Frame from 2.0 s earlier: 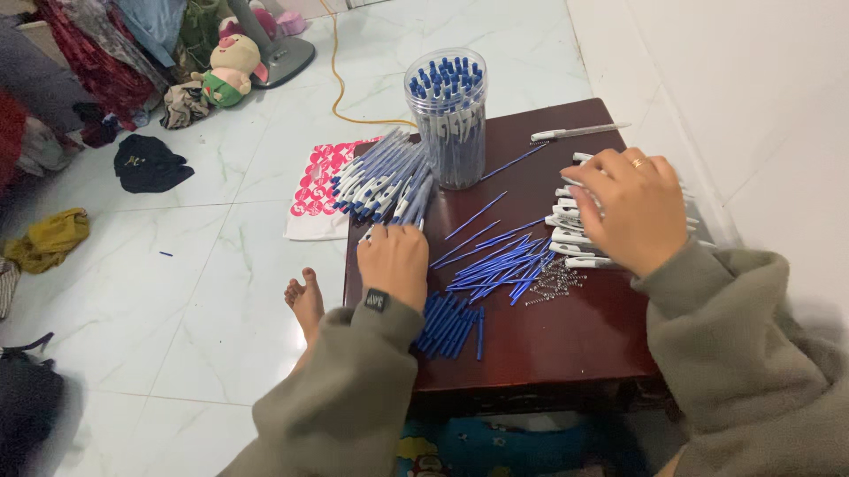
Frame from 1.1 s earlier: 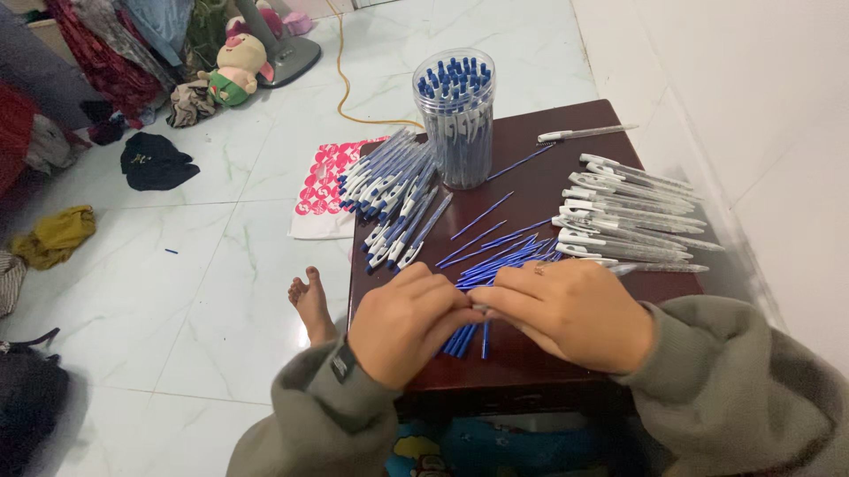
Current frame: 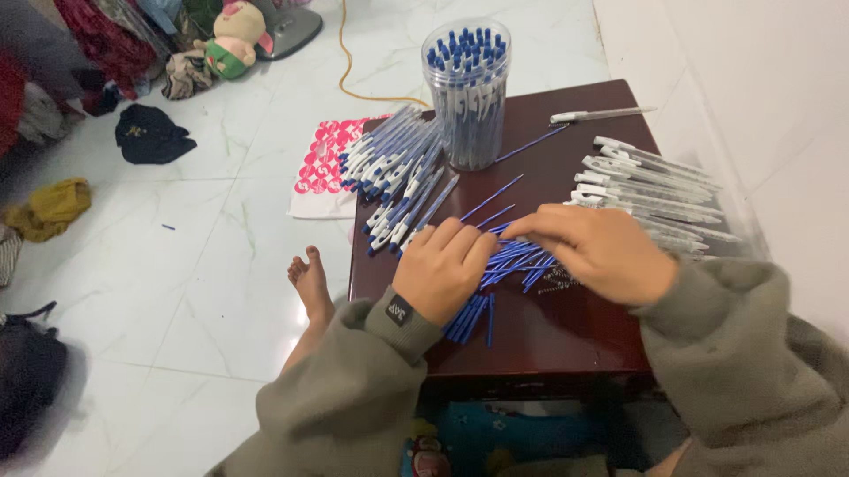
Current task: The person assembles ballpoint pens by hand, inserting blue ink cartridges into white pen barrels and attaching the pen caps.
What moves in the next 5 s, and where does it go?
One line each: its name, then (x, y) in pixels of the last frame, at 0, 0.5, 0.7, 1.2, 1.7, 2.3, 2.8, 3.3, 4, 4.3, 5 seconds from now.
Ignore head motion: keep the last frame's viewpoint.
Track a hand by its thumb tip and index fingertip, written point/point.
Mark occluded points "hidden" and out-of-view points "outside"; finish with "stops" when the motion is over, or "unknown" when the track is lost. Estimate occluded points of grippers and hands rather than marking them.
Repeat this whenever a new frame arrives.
clear pen with white clip: (557, 219) (570, 240) (577, 226) (582, 154) (604, 161) (604, 161) (604, 161) hidden hidden hidden hidden
clear pen with white clip: hidden hidden hidden (417, 200) (426, 203) (477, 282) (483, 287) (565, 206) (559, 244) (567, 196) (603, 175)
blue pen plunger: hidden hidden hidden hidden hidden hidden (458, 284) (407, 280) hidden hidden hidden
blue ink refill: (501, 237) (474, 238) hidden hidden hidden hidden hidden hidden hidden hidden hidden
blue ink refill: hidden hidden hidden hidden hidden hidden hidden (500, 212) (480, 224) (465, 223) (465, 223)
left hand: (488, 243)/(485, 242) (462, 239)/(441, 225) (402, 230)/(380, 216) (408, 248)/(382, 239) (390, 236)/(389, 240) (470, 289)/(438, 291) (463, 293)/(437, 295) (403, 301)/(376, 303) (456, 238)/(446, 220) (399, 238)/(381, 230) (403, 245)/(384, 238)
right hand: (535, 230)/(512, 235) (581, 248)/(565, 233) (602, 227)/(594, 208) (597, 155)/(589, 144) (611, 143)/(608, 131) (494, 289)/(478, 274) (516, 284)/(467, 282) (572, 212)/(526, 203) (573, 246)/(558, 240) (590, 200)/(566, 195) (609, 176)/(606, 174)

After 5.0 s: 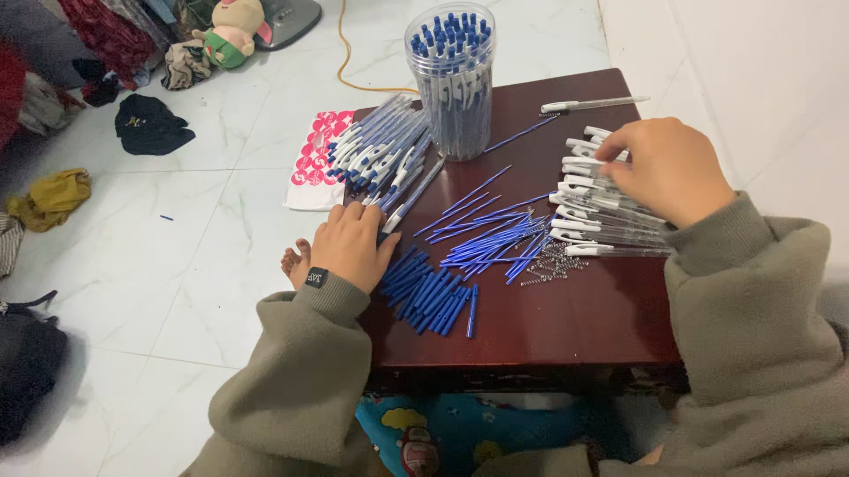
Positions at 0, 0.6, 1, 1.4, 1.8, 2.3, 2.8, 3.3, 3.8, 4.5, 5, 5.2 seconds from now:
clear pen with white clip: (415, 195) (436, 194) (487, 262) (471, 263) (529, 206) (533, 234) (557, 228) (602, 134) (593, 148) hidden hidden hidden
clear pen with white clip: hidden hidden hidden hidden hidden hidden hidden (396, 199) (396, 199) (452, 227) (475, 275) (473, 265)
blue pen plunger: hidden hidden hidden (432, 265) (390, 258) (389, 259) (388, 260) (386, 261) (386, 261) hidden hidden hidden
left hand: (396, 235)/(377, 228) (395, 211)/(380, 225) (466, 269)/(443, 264) (439, 274)/(430, 280) (378, 263)/(362, 270) (477, 257)/(445, 270) (429, 241)/(401, 243) (367, 236)/(346, 233) (370, 239)/(356, 237) (393, 234)/(405, 231) (460, 274)/(448, 270) (439, 272)/(432, 269)
right hand: (605, 166)/(602, 164) (546, 181)/(545, 143) (502, 266)/(488, 254) (483, 275)/(444, 255) (542, 220)/(482, 207) (506, 258)/(468, 253) (573, 229)/(542, 231) (619, 165)/(582, 139) (595, 175)/(578, 155) (486, 243)/(469, 183) (477, 279)/(461, 263) (495, 271)/(454, 260)

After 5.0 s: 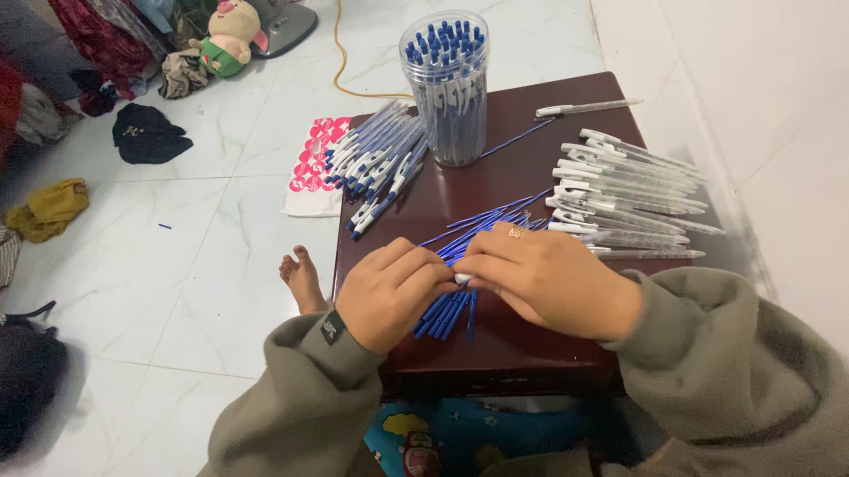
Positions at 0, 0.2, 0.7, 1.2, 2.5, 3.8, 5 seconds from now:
clear pen with white clip: (471, 278) (468, 269) (474, 273) (530, 224) (520, 236) (584, 168) hidden
clear pen with white clip: hidden hidden hidden hidden hidden (390, 195) (454, 248)
blue pen plunger: hidden (439, 271) (451, 271) (426, 258) hidden hidden hidden
left hand: (456, 278)/(444, 274) (435, 277)/(428, 273) (459, 279)/(434, 274) (414, 253)/(413, 256) (468, 273)/(449, 249) (377, 237)/(349, 225) (414, 253)/(401, 247)
right hand: (472, 283)/(456, 267) (491, 274)/(449, 264) (477, 273)/(454, 264) (509, 236)/(467, 231) (509, 254)/(472, 244) (581, 178)/(560, 165) (476, 259)/(455, 201)

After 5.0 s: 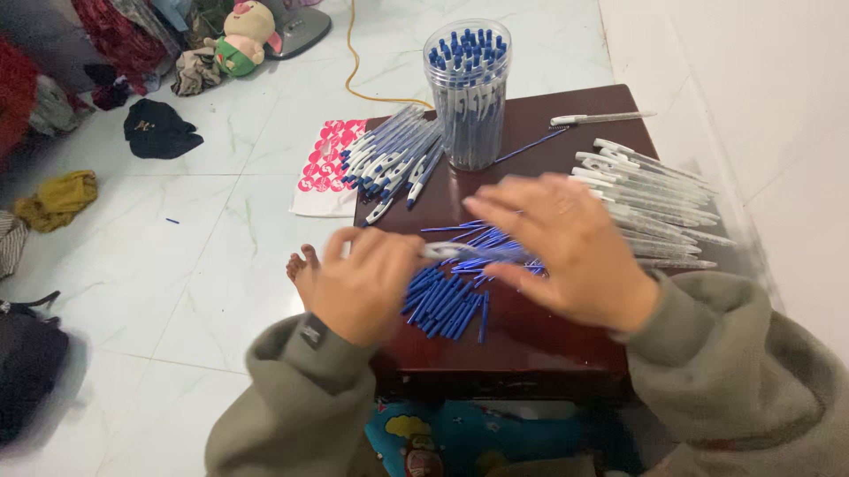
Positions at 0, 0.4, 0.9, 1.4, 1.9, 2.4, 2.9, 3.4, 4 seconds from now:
clear pen with white clip: (467, 252) (477, 283) (552, 205) (558, 204) (537, 227) (558, 233) (575, 206) (579, 198) hidden
clear pen with white clip: hidden hidden hidden hidden hidden (425, 172) (425, 172) (423, 170) (468, 251)
blue pen plunger: hidden hidden (386, 233) (393, 262) hidden hidden hidden hidden hidden
blue ink refill: hidden hidden (485, 207) (490, 208) (480, 240) (458, 230) (459, 229) (459, 229) hidden
left hand: (428, 256)/(415, 249) (472, 291)/(440, 292) (368, 239)/(364, 246) (387, 268)/(381, 260) (475, 257)/(479, 235) (424, 236)/(423, 229) (410, 220)/(394, 202) (410, 203)/(393, 201) (432, 251)/(427, 258)
right hand: (490, 263)/(472, 205) (483, 281)/(477, 284) (535, 213)/(500, 204) (538, 216)/(509, 208) (520, 240)/(492, 242) (561, 238)/(540, 236) (590, 210)/(575, 208) (561, 213)/(564, 185) (484, 274)/(466, 224)

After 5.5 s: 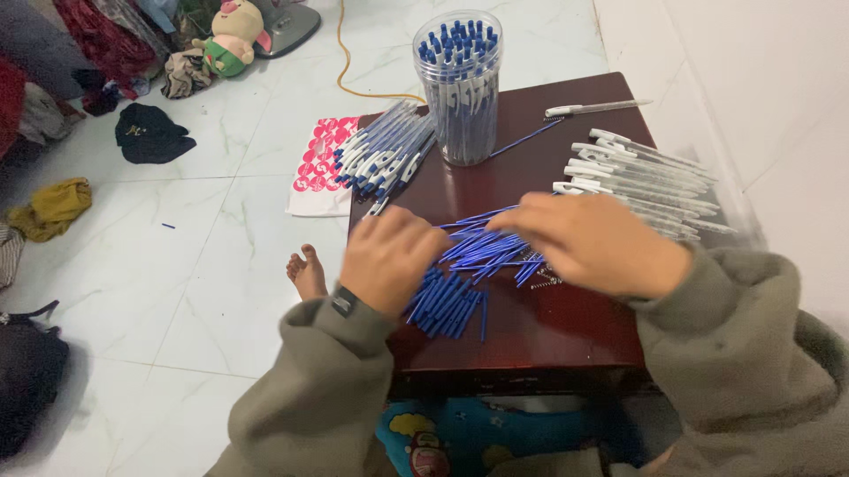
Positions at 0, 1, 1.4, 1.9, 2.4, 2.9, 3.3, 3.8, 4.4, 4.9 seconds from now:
clear pen with white clip: (544, 216) (581, 179) (584, 168) hidden hidden hidden hidden hidden hidden hidden
clear pen with white clip: (390, 191) (390, 191) (389, 201) (436, 214) (468, 279) (527, 213) (526, 233) (555, 218) (574, 187) (582, 188)
blue pen plunger: hidden hidden hidden hidden (451, 280) (398, 254) hidden hidden hidden hidden
left hand: (443, 236)/(437, 242) (373, 218)/(347, 208) (369, 226)/(348, 228) (397, 248)/(407, 231) (472, 295)/(441, 284) (396, 265)/(383, 266) (441, 264)/(426, 241) (403, 228)/(409, 239) (412, 215)/(405, 202) (419, 209)/(412, 207)
right hand: (527, 232)/(495, 233) (610, 184)/(578, 166) (602, 190)/(577, 172) (491, 250)/(478, 187) (493, 284)/(461, 268) (541, 239)/(482, 217) (517, 258)/(468, 240) (571, 240)/(530, 239) (615, 199)/(573, 184) (574, 204)/(571, 174)

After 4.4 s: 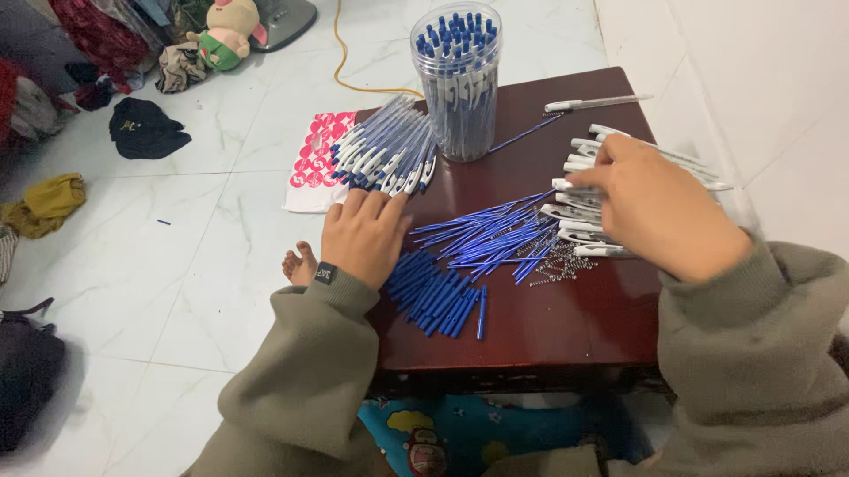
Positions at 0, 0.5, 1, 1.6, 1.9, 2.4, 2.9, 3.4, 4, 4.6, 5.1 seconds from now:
clear pen with white clip: hidden hidden (415, 181) (473, 253) (474, 265) (509, 213) (523, 205) (555, 204) (576, 225) (578, 176) (589, 160)
blue pen plunger: hidden hidden hidden hidden (449, 266) (408, 226) (389, 259) hidden hidden hidden hidden
blue ink refill: hidden hidden hidden hidden hidden hidden (467, 206) (455, 224) (452, 192) stops
left hand: (410, 213)/(402, 200) (416, 207)/(409, 205) (384, 216)/(397, 216) (444, 244)/(453, 246) (460, 270)/(441, 276) (386, 231)/(384, 249) (415, 273)/(378, 250) (433, 222)/(420, 231) (432, 192)/(426, 172) (422, 186)/(411, 187) (378, 182)/(386, 192)
right hand: (614, 196)/(572, 181) (573, 200)/(570, 170) (552, 187)/(550, 161) (503, 241)/(459, 221) (476, 264)/(474, 249) (520, 224)/(476, 214) (532, 225)/(483, 207) (543, 215)/(522, 219) (586, 232)/(569, 228) (594, 191)/(575, 182) (594, 175)/(581, 163)

